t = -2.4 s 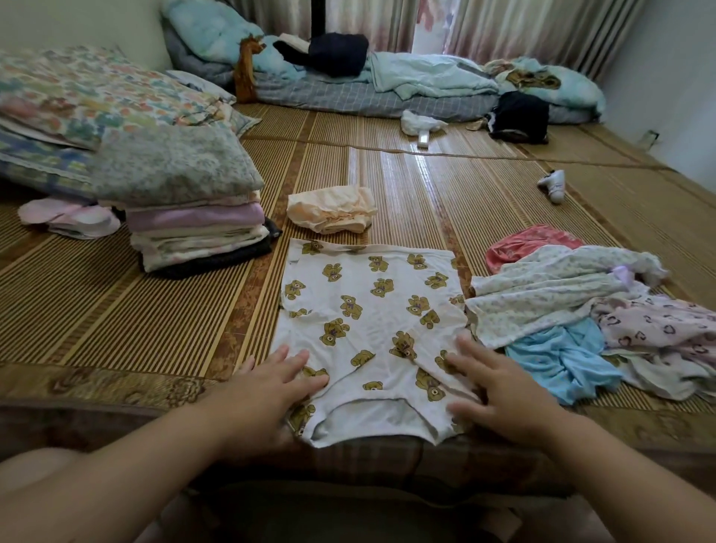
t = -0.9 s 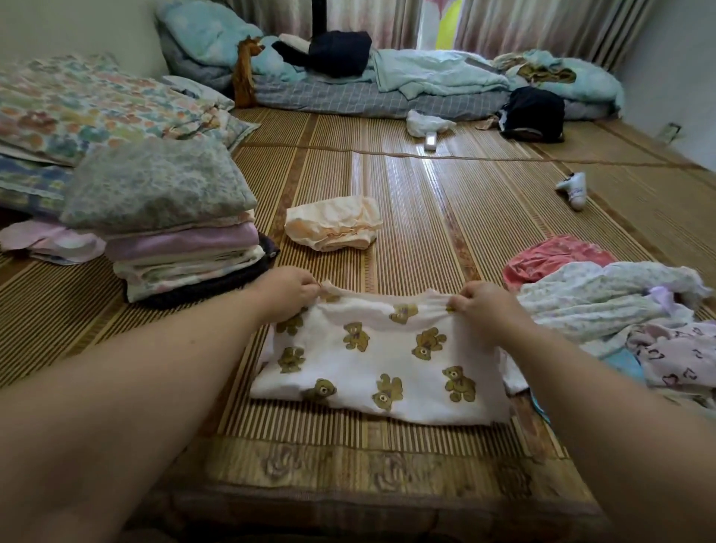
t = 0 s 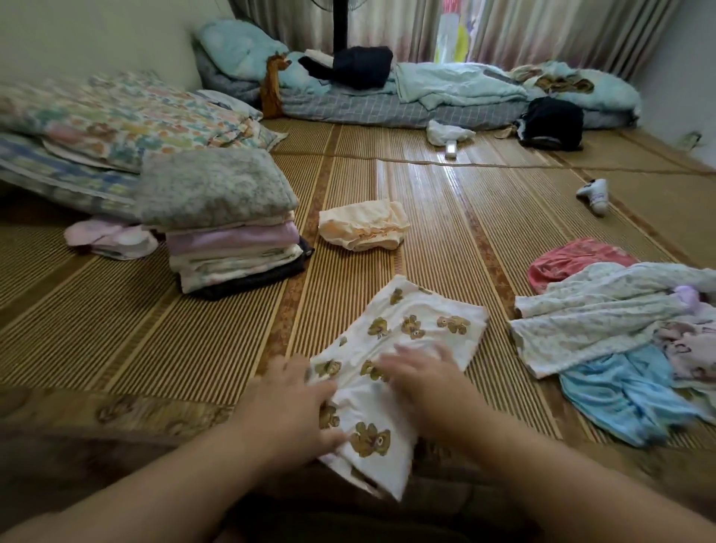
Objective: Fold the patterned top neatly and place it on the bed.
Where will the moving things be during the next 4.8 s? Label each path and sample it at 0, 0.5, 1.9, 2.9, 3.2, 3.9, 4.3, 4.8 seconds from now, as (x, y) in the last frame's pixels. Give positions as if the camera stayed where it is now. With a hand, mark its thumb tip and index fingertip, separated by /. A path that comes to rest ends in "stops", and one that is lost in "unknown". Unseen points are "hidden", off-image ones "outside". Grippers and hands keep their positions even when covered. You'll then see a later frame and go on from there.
white teddy-bear print garment: (386, 364) (388, 375) (411, 306) (375, 217) (366, 220) stops
white floral top with purple bow: (604, 311) (604, 311) (604, 311) (604, 311) (604, 311) (597, 301) (570, 314) (562, 325)
left hand: (350, 429)/(342, 365) (313, 473)/(349, 394) (378, 267)/(361, 254) (353, 220)/(332, 196) (456, 292)/(454, 257) (551, 341)/(546, 350) (550, 330)/(541, 339) (466, 328)/(454, 296)
right hand: (385, 383)/(367, 351) (381, 476)/(359, 422) (452, 273)/(448, 284) (398, 198)/(413, 189) (467, 280)/(468, 255) (675, 421)/(660, 387) (612, 279)/(575, 300) (594, 242)/(578, 236)

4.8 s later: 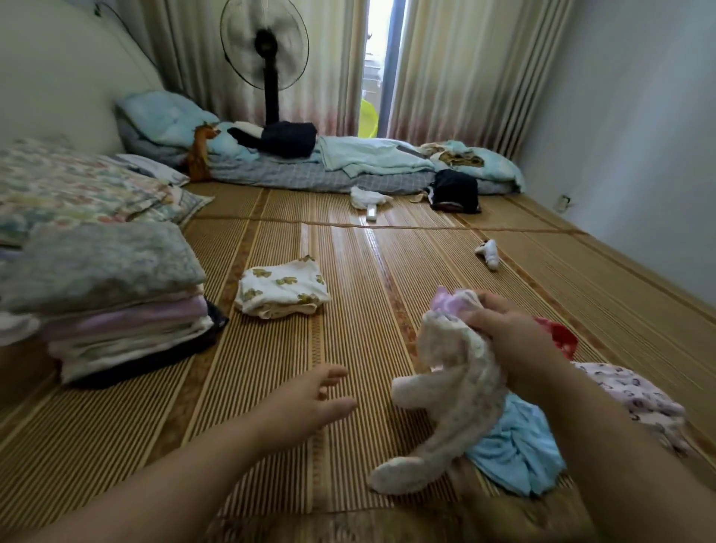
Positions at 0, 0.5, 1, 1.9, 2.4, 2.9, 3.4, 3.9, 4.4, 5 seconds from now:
white floral top with purple bow: (459, 381) (441, 430) (371, 428) (373, 468) (323, 410) (326, 436) (315, 315) (337, 370) (338, 415) (312, 423)
left hand: (360, 399)/(354, 364) (390, 419)/(413, 425) (295, 353)/(278, 333) (332, 374)/(332, 377) (223, 253)/(240, 278) (210, 346)/(213, 360) (226, 218)/(238, 222) (245, 435)/(261, 422) (240, 421)/(205, 396) (213, 421)/(218, 385)
right hand: (454, 313)/(442, 309) (469, 307)/(450, 305) (447, 295)/(429, 285) (470, 368)/(469, 341) (435, 309)/(424, 303) (444, 383)/(441, 371) (421, 258)/(411, 267) (450, 380)/(435, 369) (441, 383)/(461, 374) (373, 358)/(380, 360)

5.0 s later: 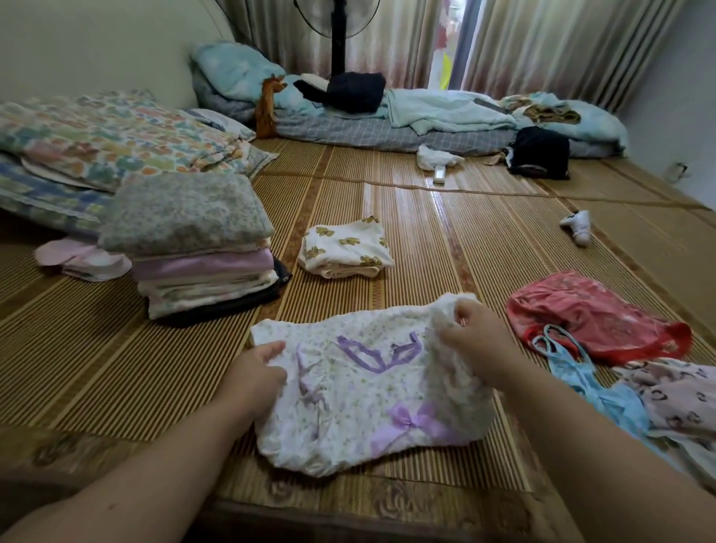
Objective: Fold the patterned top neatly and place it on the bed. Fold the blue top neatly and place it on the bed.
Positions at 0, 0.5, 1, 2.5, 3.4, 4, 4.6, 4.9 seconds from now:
white floral top with purple bow: (369, 386) (343, 387) (391, 382) (393, 365) (354, 229) (348, 252) (348, 238) (348, 238)
left hand: (277, 371)/(282, 338) (278, 379)/(275, 337) (435, 340)/(423, 300) (368, 347)/(334, 348) (325, 198)/(315, 200) (336, 233)/(331, 236) (530, 368)/(521, 304) (625, 452)/(620, 387)
right hand: (442, 330)/(451, 334) (345, 374)/(349, 372) (420, 387)/(421, 393) (405, 355)/(435, 360) (375, 204)/(378, 198) (351, 233)/(355, 227) (528, 353)/(541, 312) (657, 422)/(673, 384)

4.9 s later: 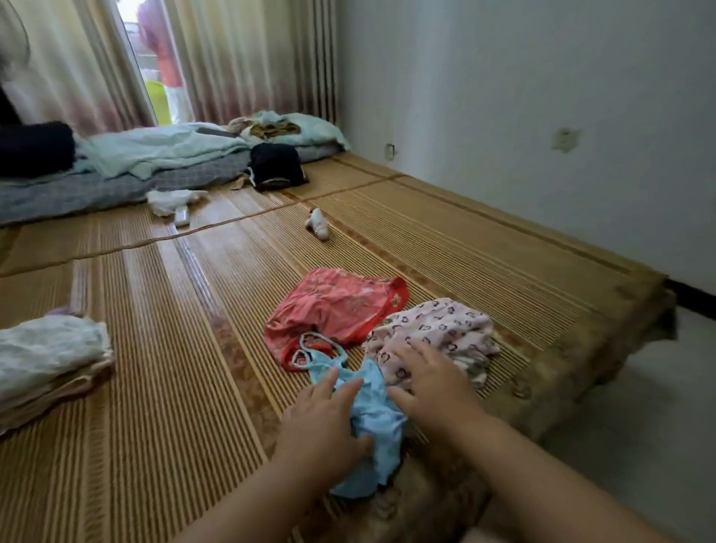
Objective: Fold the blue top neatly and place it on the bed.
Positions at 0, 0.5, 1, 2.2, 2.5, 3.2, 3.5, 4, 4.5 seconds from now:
light blue camisole top: (369, 425) (337, 428) (109, 508) outside outside outside outside (16, 487) (4, 354)
left hand: (374, 432)/(358, 370) (296, 395)/(304, 390) outside outside outside outside outside outside outside
right hand: (386, 386)/(389, 343) (365, 399)/(371, 380) (252, 372)/(239, 385) (66, 358)/(47, 321) (92, 318)/(89, 299) (120, 346)/(95, 326) (135, 358)/(118, 347) (153, 325)/(158, 326) (139, 268)/(136, 270)

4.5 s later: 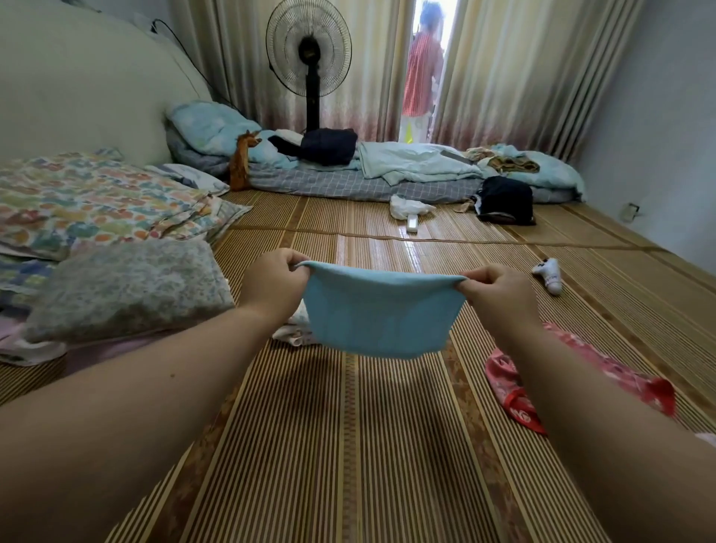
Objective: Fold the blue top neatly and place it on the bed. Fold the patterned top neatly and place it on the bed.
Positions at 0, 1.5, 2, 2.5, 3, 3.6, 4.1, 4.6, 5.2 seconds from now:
light blue camisole top: (380, 310) (375, 452) (420, 454) (427, 453) (411, 410) (316, 286) (326, 285) (330, 301) (330, 301)
left hand: (306, 261)/(312, 264) (315, 443)/(284, 449) (362, 416)/(362, 399) (385, 429)/(363, 439) (373, 393)/(366, 388) (300, 293)/(298, 272) (328, 297)/(313, 272) (525, 490)/(514, 428) (570, 535)/(548, 475)
right hand: (458, 277)/(458, 279) (430, 451)/(440, 433) (342, 478)/(368, 403) (453, 434)/(475, 438) (436, 384)/(444, 385) (336, 280)/(331, 271) (337, 292)/(344, 268) (571, 448)/(579, 388) outside

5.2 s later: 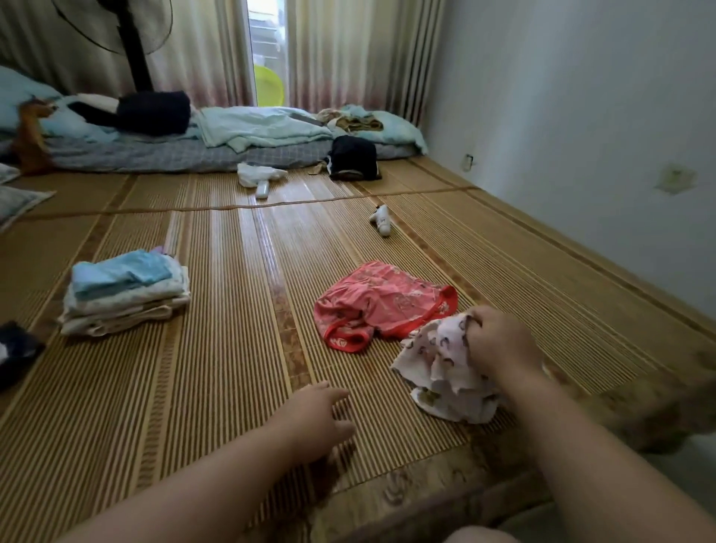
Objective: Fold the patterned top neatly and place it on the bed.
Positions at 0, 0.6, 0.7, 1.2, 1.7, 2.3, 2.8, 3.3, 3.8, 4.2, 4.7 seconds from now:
pink leopard-print pants: (445, 353) (289, 285) (235, 329) (190, 447) (164, 433) (134, 406) (160, 407) (145, 449) (135, 395) (196, 397) (194, 357)
left hand: (357, 424)/(350, 384) (195, 286)/(208, 288) (86, 319)/(130, 332) (14, 403)/outside (222, 533)/(222, 476) outside/(6, 327) outside outside outside (5, 355)/(69, 292) (117, 255)/(129, 266)
right hand: (476, 323)/(464, 331) (290, 160)/(280, 183) (246, 221)/(240, 247) (217, 382)/(226, 370) (247, 454)/(240, 446) (80, 426)/(89, 359) (136, 207)/(111, 228) (106, 314)/(144, 315) outside (32, 288)/(20, 227) (169, 246)/(177, 247)

